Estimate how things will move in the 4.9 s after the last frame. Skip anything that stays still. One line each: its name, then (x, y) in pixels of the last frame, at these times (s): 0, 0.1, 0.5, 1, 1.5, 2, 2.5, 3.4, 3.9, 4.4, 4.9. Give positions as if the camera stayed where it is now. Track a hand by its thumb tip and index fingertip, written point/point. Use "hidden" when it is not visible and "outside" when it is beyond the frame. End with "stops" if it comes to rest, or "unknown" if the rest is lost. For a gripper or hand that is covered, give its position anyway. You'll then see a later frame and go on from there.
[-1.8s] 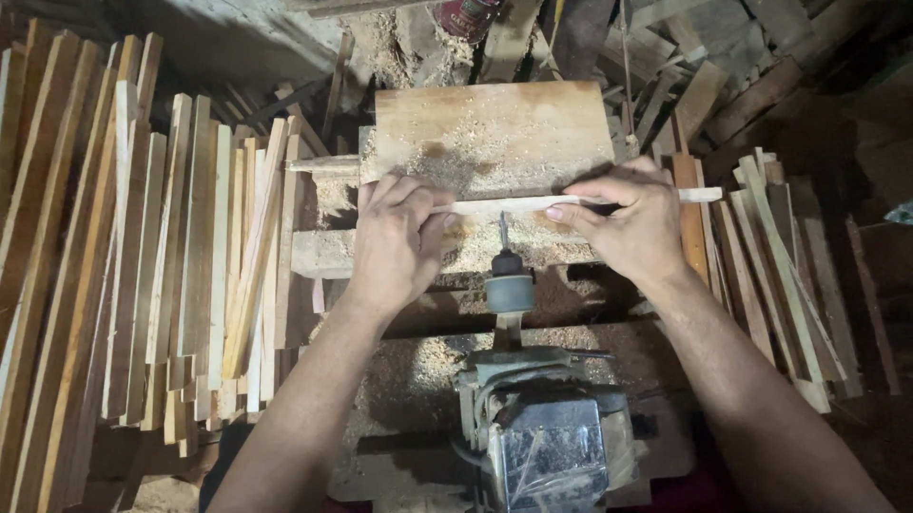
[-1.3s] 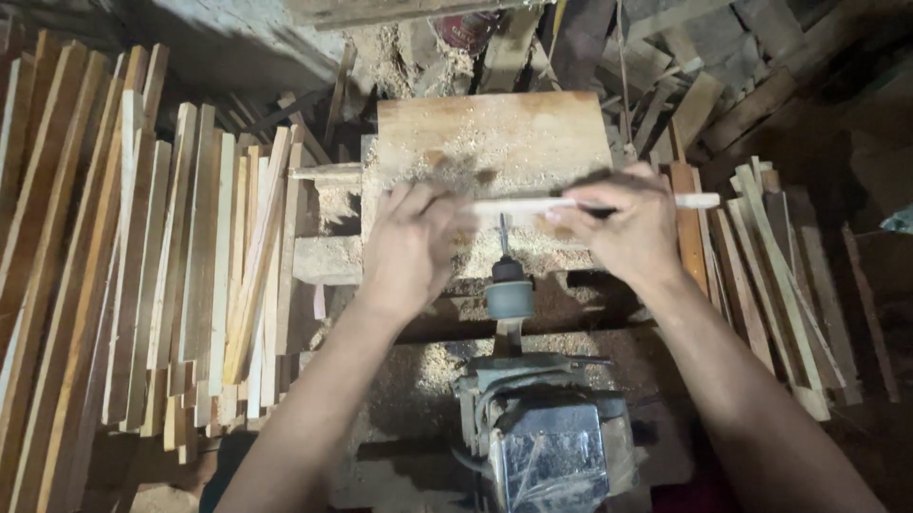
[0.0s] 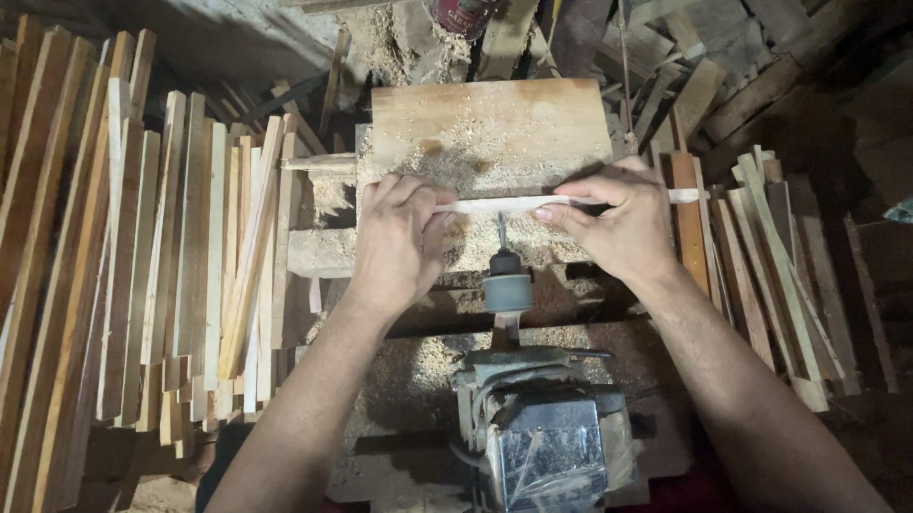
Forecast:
pale wooden strip: (546, 202) (546, 204) (543, 195) (518, 197) (517, 200) (518, 204) (493, 195) (494, 200) (486, 189) (467, 196) (468, 201)
left hand: (447, 214)/(450, 205) (446, 216)/(451, 208) (439, 214)/(451, 195) (449, 218)/(454, 202) (451, 208)/(457, 200) (456, 216)/(460, 208) (450, 214)/(451, 193) (446, 210)/(451, 202) (444, 231)/(447, 186) (454, 206)/(452, 195) (453, 209)/(455, 202)
right hand: (542, 208)/(557, 194) (541, 209)/(556, 195) (540, 206)/(551, 187) (556, 205)/(572, 188) (554, 204)/(569, 189) (554, 207)/(568, 196) (552, 205)/(567, 184) (548, 208)/(565, 193) (548, 200)/(563, 172) (541, 200)/(550, 185) (541, 206)/(551, 192)

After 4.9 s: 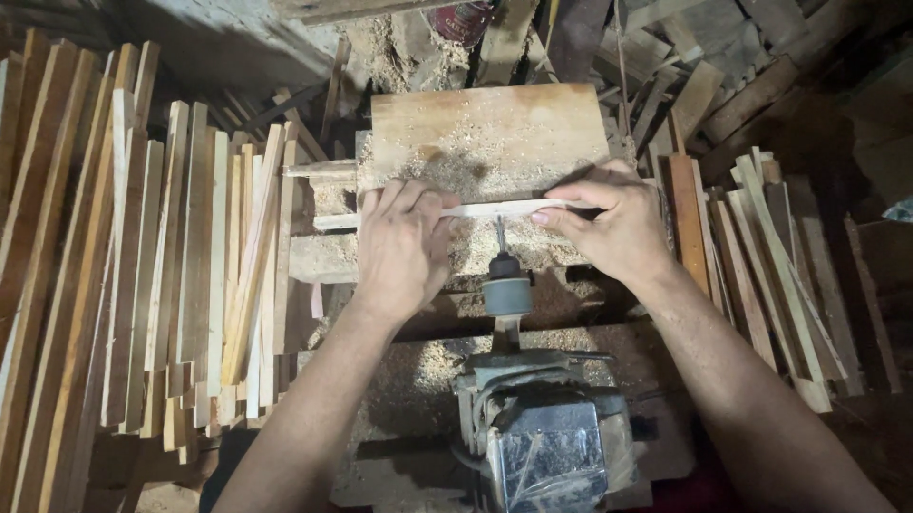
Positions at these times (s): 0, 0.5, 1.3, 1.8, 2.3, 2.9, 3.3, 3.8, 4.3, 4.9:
pale wooden strip: (466, 211) (451, 200) (441, 211) (441, 219) (418, 206) (416, 213) (415, 215) (401, 207) (389, 214) (388, 218)
left hand: (451, 219)/(453, 212) (443, 229)/(443, 196) (447, 219)/(454, 209) (453, 223)/(458, 216) (449, 225)/(457, 201) (448, 218)/(457, 209) (450, 219)/(458, 210) (442, 211)/(450, 196) (445, 217)/(456, 204) (449, 220)/(456, 213)
right hand: (538, 215)/(549, 200) (537, 206)/(548, 174) (537, 216)/(546, 201) (540, 221)/(545, 211) (529, 211)/(536, 187) (532, 217)/(540, 199) (536, 220)/(541, 202) (538, 208)/(537, 186) (529, 213)/(530, 194) (531, 219)/(533, 201)

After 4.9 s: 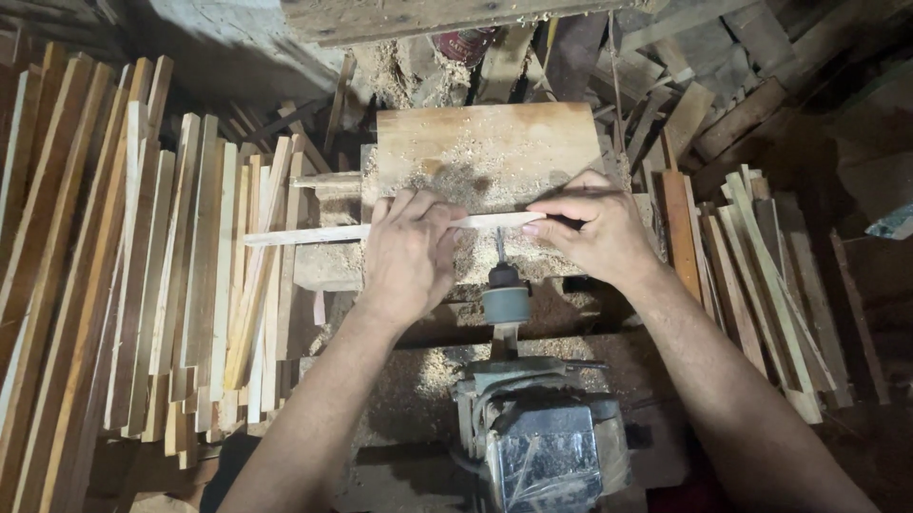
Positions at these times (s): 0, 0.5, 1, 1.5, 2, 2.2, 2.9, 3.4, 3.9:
pale wooden strip: (394, 228) (392, 227) (370, 227) (371, 231) (370, 235) (371, 234) (407, 206) (744, 203) (765, 282)
left hand: (453, 230)/(460, 223) (448, 229)/(460, 217) (452, 228)/(460, 214) (452, 231)/(461, 224) (454, 233)/(461, 226) (455, 233)/(462, 223) (427, 222)/(443, 214) (704, 277)/(698, 242) (720, 335)/(722, 282)
right hand: (532, 230)/(534, 213) (533, 225)/(529, 208) (522, 226)/(519, 210) (525, 231)/(521, 217) (524, 234)/(522, 221) (526, 232)/(523, 218) (543, 238)/(544, 196) (768, 303)/(772, 291) (774, 354)/(779, 343)

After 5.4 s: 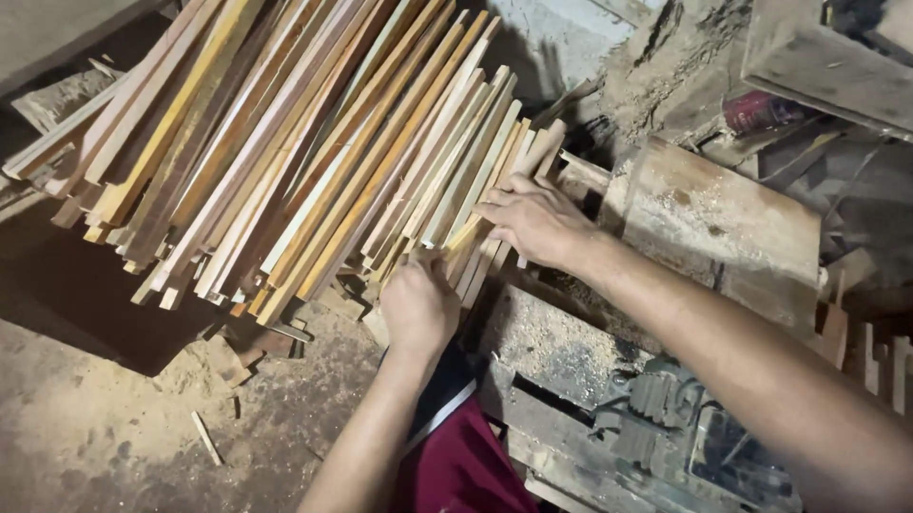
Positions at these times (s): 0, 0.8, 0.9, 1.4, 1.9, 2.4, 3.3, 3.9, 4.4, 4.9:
yellow-edged wooden strip: (485, 211) (769, 238) (780, 251) (852, 223) (808, 215) (795, 292) (824, 307) (822, 309) (821, 312) (814, 297)
left hand: (442, 272)/(435, 268) (622, 230)/(635, 213) (642, 234)/(651, 215) (649, 225)/(654, 213) (683, 245)/(688, 221) (671, 251)/(688, 244) (706, 263)/(716, 255) (699, 265)/(703, 260) (695, 268)/(703, 262) (691, 258)/(705, 247)
right hand: (491, 237)/(477, 212) (726, 246)/(724, 223) (755, 259)/(756, 237) outside (845, 269)/(866, 239) (768, 296)/(785, 273) (755, 288)/(775, 280) (752, 293)/(774, 283) (753, 293)/(771, 283) (750, 281)/(772, 265)

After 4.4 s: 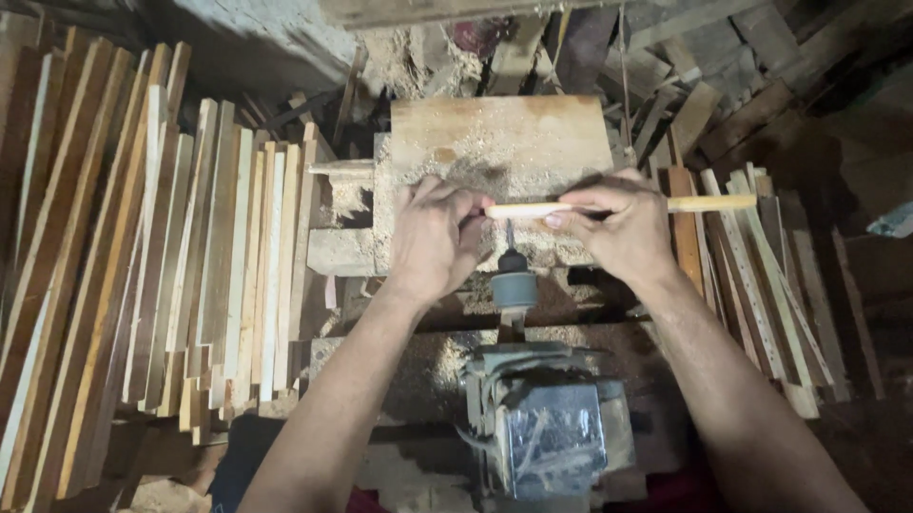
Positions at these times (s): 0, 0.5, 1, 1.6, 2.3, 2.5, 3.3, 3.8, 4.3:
yellow-edged wooden strip: (621, 207) (611, 193) (598, 199) (598, 205) (596, 209) (578, 194) (575, 203) (574, 202) (564, 192)
left hand: (482, 224)/(484, 215) (479, 213)/(484, 196) (471, 218)/(473, 206) (470, 217)/(473, 209) (468, 223)/(475, 209) (459, 235)/(459, 197) (447, 219)/(450, 209) (448, 216)/(452, 209) (441, 211)/(446, 198)
right hand: (554, 218)/(564, 200) (543, 208)/(552, 183) (552, 214)/(567, 192) (552, 217)/(568, 196) (543, 221)/(563, 199) (555, 210)/(570, 182) (553, 215)/(569, 195) (553, 214)/(569, 194) (559, 203)/(572, 180)

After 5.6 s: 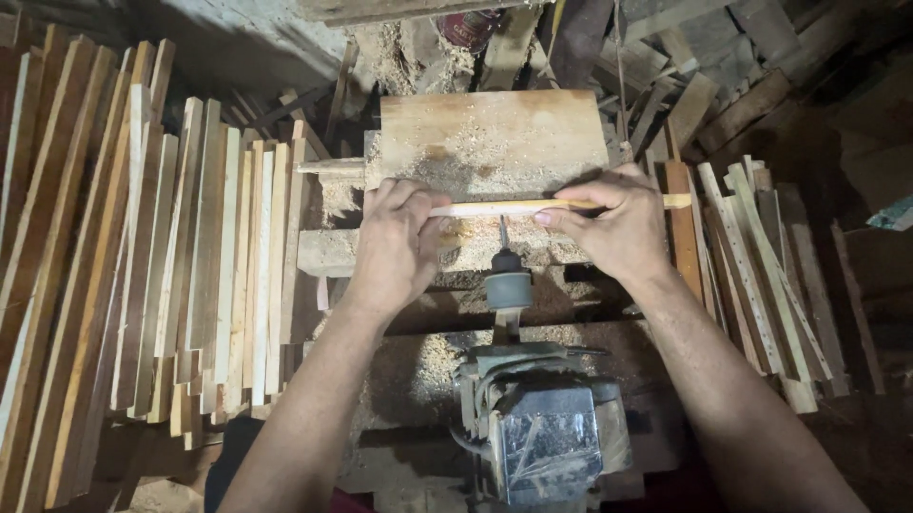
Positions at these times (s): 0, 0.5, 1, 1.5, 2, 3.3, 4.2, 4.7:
yellow-edged wooden strip: (545, 207) (543, 196) (519, 198) (519, 205) (518, 206) (497, 199) (498, 213) (475, 206)

